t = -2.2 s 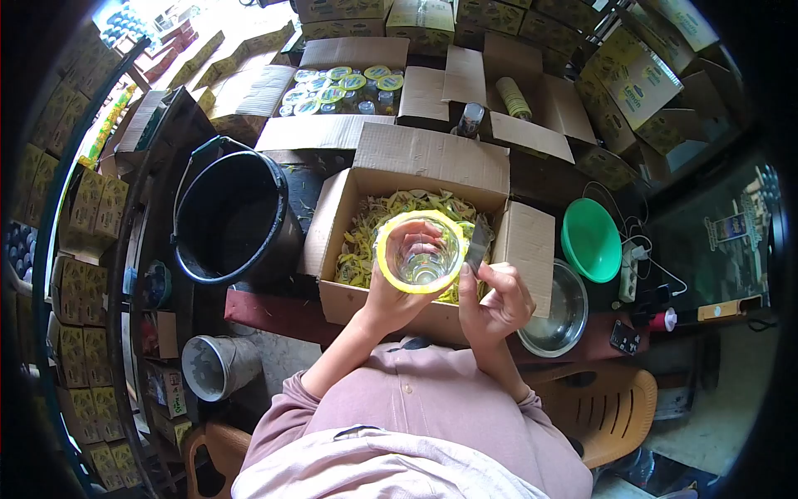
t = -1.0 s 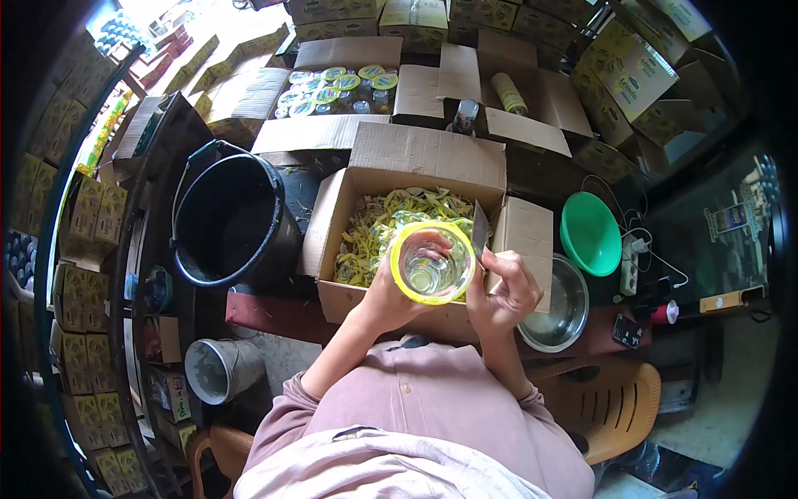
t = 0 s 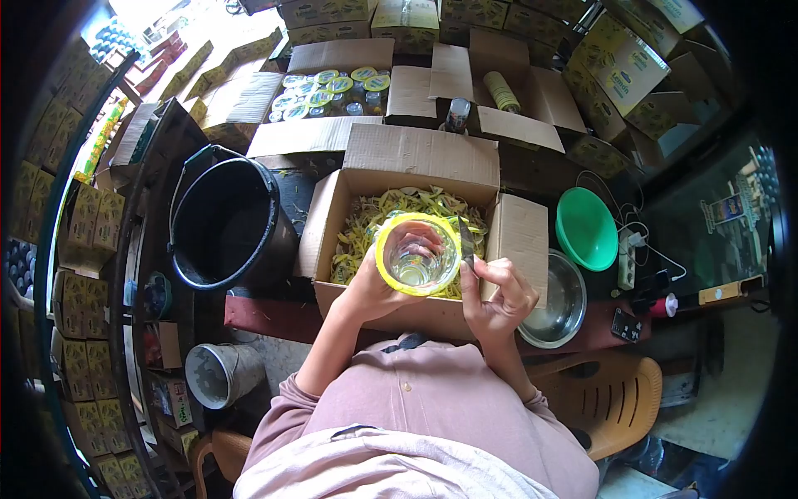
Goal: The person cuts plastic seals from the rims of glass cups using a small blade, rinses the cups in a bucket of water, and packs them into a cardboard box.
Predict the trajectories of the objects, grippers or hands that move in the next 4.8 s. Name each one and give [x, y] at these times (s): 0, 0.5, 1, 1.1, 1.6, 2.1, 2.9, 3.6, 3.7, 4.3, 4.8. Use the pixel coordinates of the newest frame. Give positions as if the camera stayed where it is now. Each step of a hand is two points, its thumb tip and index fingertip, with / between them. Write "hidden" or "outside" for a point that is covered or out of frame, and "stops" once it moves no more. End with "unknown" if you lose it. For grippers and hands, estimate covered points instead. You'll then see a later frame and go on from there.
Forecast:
clear empty cup with yellow rim: [418, 256] [431, 267] [430, 271] [420, 262] [414, 260] [418, 254] [421, 264] [421, 268] [416, 265] [421, 272] [424, 271]
left hand: [439, 288]/[429, 230] [448, 301]/[443, 243] [444, 314]/[445, 243] [439, 307]/[433, 231] [433, 297]/[415, 225] [434, 293]/[421, 223] [429, 300]/[429, 238] [443, 301]/[434, 239] [440, 302]/[424, 232] [435, 310]/[434, 249] [433, 309]/[432, 239]

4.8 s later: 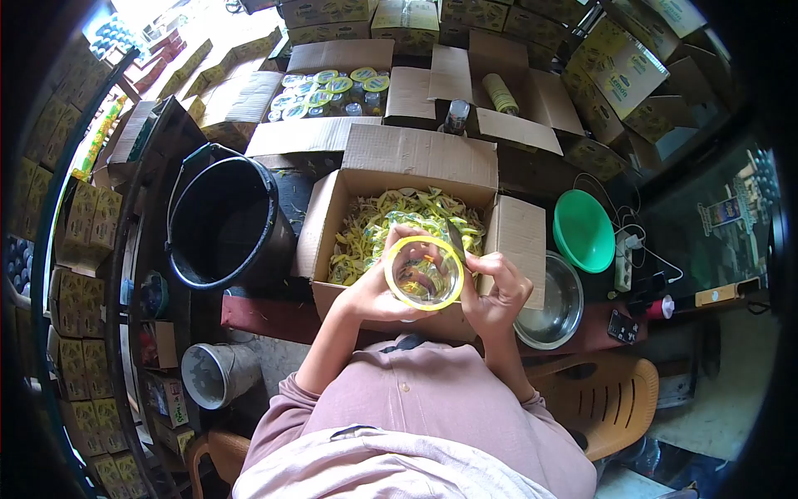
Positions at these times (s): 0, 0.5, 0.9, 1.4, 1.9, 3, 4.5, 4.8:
clear empty cup with yellow rim: [424, 272] [419, 257] [425, 265] [433, 279] [431, 279] [428, 268] [422, 256] [423, 258]
left hand: [433, 310]/[432, 240] [440, 289]/[424, 225] [439, 300]/[433, 240] [438, 311]/[443, 261] [433, 318]/[444, 264] [440, 300]/[437, 240] [435, 289]/[430, 230] [438, 294]/[430, 231]

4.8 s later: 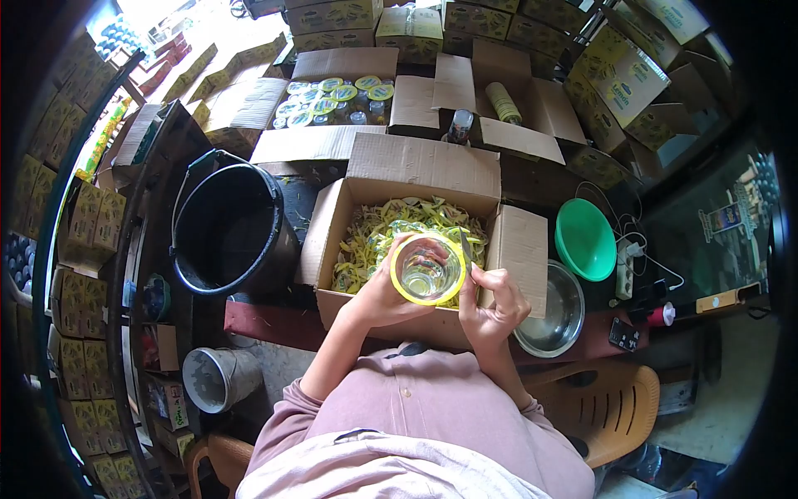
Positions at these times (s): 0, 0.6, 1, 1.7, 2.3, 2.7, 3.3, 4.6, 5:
left hand: [441, 303]/[434, 242] [433, 309]/[433, 247] [434, 308]/[430, 246] [439, 312]/[437, 247] [436, 314]/[441, 248] [424, 286]/[421, 223] [443, 290]/[434, 230] [434, 296]/[434, 239] [437, 308]/[440, 247]

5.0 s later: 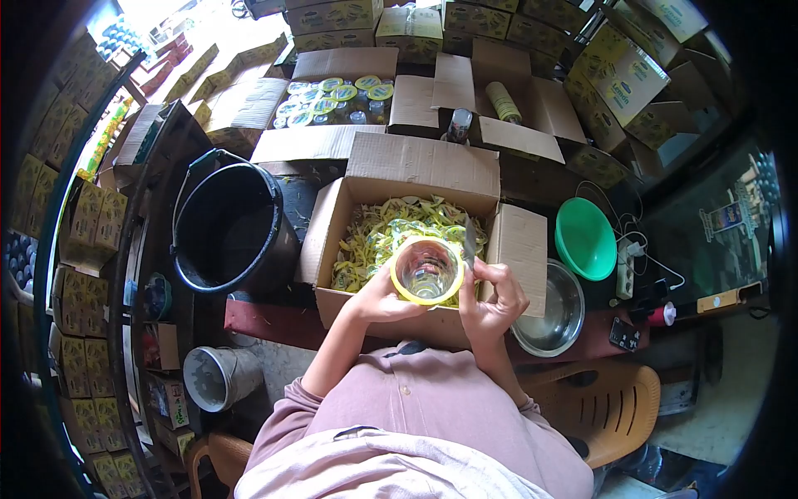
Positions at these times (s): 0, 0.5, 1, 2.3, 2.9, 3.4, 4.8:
clear empty cup with yellow rim: [426, 271] [418, 270] [422, 274] [250, 215] [244, 225] [239, 217] [218, 224]
small metal blade: [469, 243] [467, 256] [464, 259] [495, 266] [491, 289] [490, 306] [483, 305]
left hand: [434, 306]/[437, 245] [436, 299]/[426, 241] [440, 306]/[432, 248] [220, 219]/[242, 201] [220, 235]/[240, 208] [218, 227]/[239, 203] [176, 252]/[176, 233]
right hand: [467, 269]/[474, 265] [464, 276]/[473, 274] [463, 281]/[470, 281] [492, 284]/[500, 266] [488, 303]/[501, 285] [483, 311]/[509, 304] [224, 246]/[226, 219]

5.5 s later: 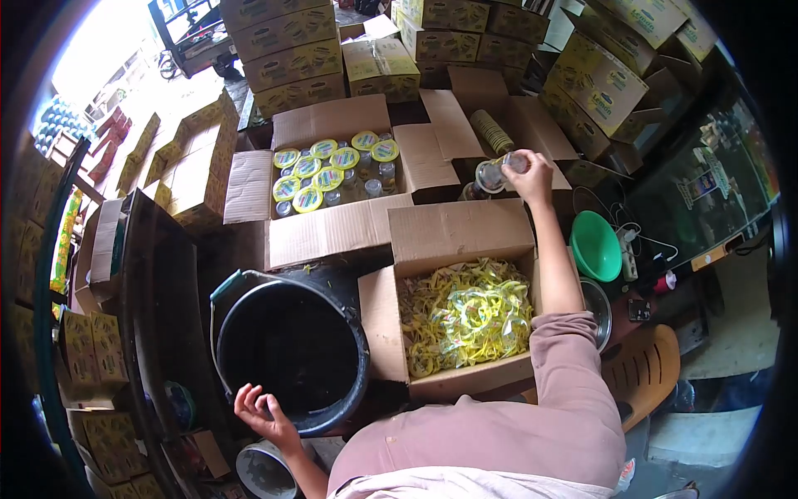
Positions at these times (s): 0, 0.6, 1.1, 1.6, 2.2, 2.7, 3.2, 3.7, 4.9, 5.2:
clear empty cup with yellow rim: [501, 171] [485, 171] [488, 179] stops
sealed cup with yellow lemon lid: [373, 190] [373, 190] [373, 190] [373, 187] [376, 181] [300, 311] [265, 392] stops
left hand: [267, 396]/[244, 388] [272, 391]/[251, 381] [272, 392]/[252, 382] [270, 396]/[248, 387] [271, 395]/[249, 387] [266, 399]/[258, 372] [278, 388]/[236, 371] [288, 386]/[250, 369] stops
right hand: [505, 166]/[517, 155] [470, 191]/[486, 175] [471, 187]/[491, 168] [367, 197]/[375, 180] [383, 163]/[394, 164] [332, 344]/[326, 316] [427, 364]/[441, 313] [444, 341]/[459, 306] [442, 326]/[470, 291] [440, 324]/[475, 289]

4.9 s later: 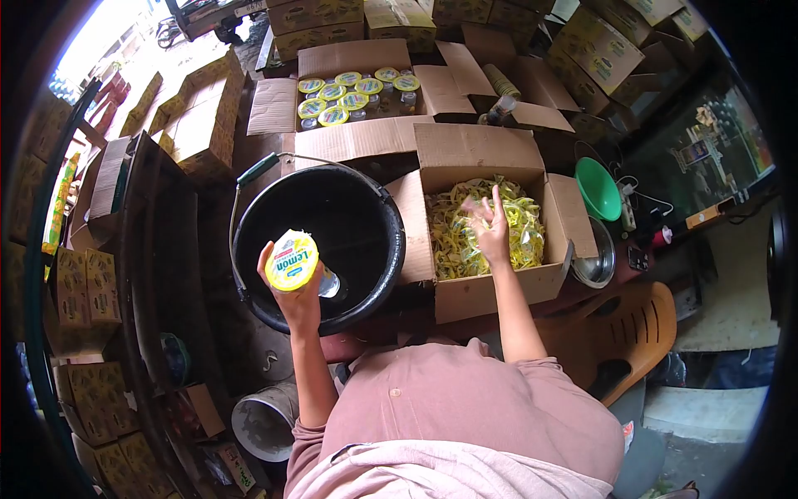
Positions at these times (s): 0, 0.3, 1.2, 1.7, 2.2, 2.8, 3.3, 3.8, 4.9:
small metal blade: [569, 257] [569, 257] [527, 196] hidden hidden hidden hidden hidden [319, 230]
sealed cup with yellow lemon lid: [299, 266] [299, 265] [314, 263] [317, 267] [316, 266] [317, 266] [318, 266] [323, 264] [311, 255]
left hand: [324, 263]/[273, 242] [325, 265]/[273, 243] [348, 270]/[296, 237] [348, 275]/[297, 237] [348, 275]/[295, 237] [350, 279]/[299, 236] [351, 275]/[299, 237] [352, 275]/[301, 235] [334, 264]/[279, 245]
right hand: [471, 216]/[495, 186] [468, 219]/[499, 187] [526, 221]/[535, 205] [373, 259]/[331, 257] [362, 264]/[323, 263] [359, 267]/[323, 263] [362, 264]/[325, 262] [372, 257]/[333, 260] [357, 254]/[331, 231]

